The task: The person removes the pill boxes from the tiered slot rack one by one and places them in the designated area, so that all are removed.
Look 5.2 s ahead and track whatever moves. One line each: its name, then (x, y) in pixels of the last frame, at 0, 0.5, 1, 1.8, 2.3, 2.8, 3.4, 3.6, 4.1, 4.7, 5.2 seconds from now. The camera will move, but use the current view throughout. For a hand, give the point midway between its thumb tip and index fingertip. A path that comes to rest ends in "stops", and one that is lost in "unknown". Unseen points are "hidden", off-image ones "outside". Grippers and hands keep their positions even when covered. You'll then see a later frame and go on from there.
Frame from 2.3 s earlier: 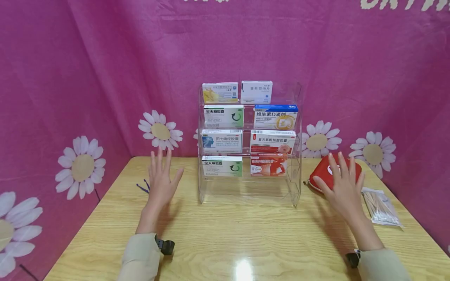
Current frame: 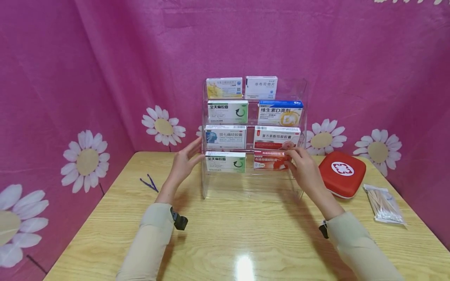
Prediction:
red pill box: (271, 161) (271, 154) (257, 157) (214, 194) (200, 207) (195, 211) (193, 214) stops
right hand: (285, 157) (287, 153) (275, 159) (232, 190) (216, 197) (212, 200) (211, 204) (211, 204) (210, 201) (227, 179) (243, 157)

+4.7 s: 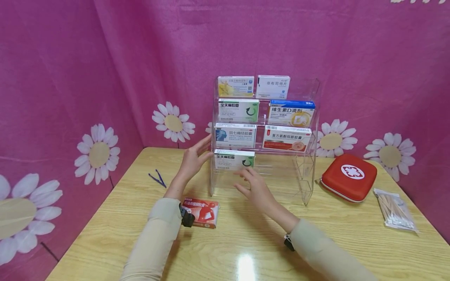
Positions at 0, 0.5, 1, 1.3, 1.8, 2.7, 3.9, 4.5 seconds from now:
white and green pill box: (234, 160) (234, 160) (235, 161) (238, 159) (246, 153) (244, 195) (242, 214) (241, 215)
right hand: (236, 178) (252, 156) (251, 157) (255, 157) (264, 154) (263, 191) (259, 205) (258, 207)

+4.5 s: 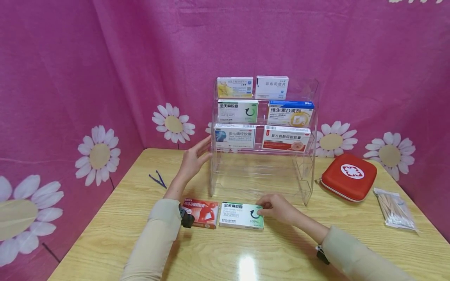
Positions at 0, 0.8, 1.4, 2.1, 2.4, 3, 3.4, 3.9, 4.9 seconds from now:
white and red pill box: (286, 139) (286, 139) (286, 139) (285, 131) (282, 128) (262, 168) (237, 209) (216, 241) (192, 245)
right hand: (258, 207) (292, 145) (297, 134) (298, 129) (298, 128) (278, 166) (253, 200) (233, 227) (209, 231)

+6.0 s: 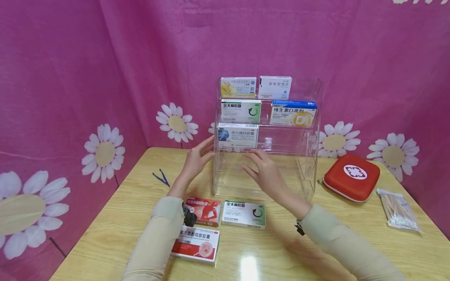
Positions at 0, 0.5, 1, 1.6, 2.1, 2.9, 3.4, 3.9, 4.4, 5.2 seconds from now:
pale blue pill box with head graphic: (238, 136) (238, 136) (238, 136) (243, 131) (252, 131) (252, 184) (251, 227) (249, 244) (246, 249) (245, 248)
right hand: (244, 160) (254, 132) (253, 131) (259, 129) (269, 130) (273, 182) (270, 218) (268, 231) (264, 235) (263, 234)

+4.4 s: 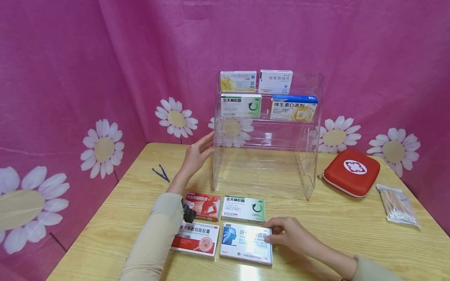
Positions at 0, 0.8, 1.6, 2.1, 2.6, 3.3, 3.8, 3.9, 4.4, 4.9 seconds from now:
blue and yellow vitamin D box: (294, 108) (294, 108) (294, 108) (294, 108) (293, 109) (290, 103) (291, 91) (292, 90) (295, 103) (297, 143)
right hand: (264, 231) (263, 230) (298, 138) (307, 106) (298, 105) (297, 101) (300, 90) (300, 89) (305, 101) (306, 141)

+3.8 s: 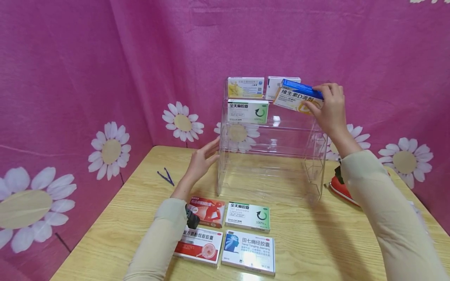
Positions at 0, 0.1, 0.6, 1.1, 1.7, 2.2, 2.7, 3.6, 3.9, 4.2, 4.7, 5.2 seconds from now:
blue and yellow vitamin D box: (299, 97) (300, 96) (303, 109) (305, 150) (305, 191) (303, 213) (301, 222) stops
right hand: (308, 97) (308, 95) (313, 108) (314, 148) (313, 187) (309, 206) (305, 210) (304, 211) (304, 210) (306, 205) (298, 164) (279, 128)

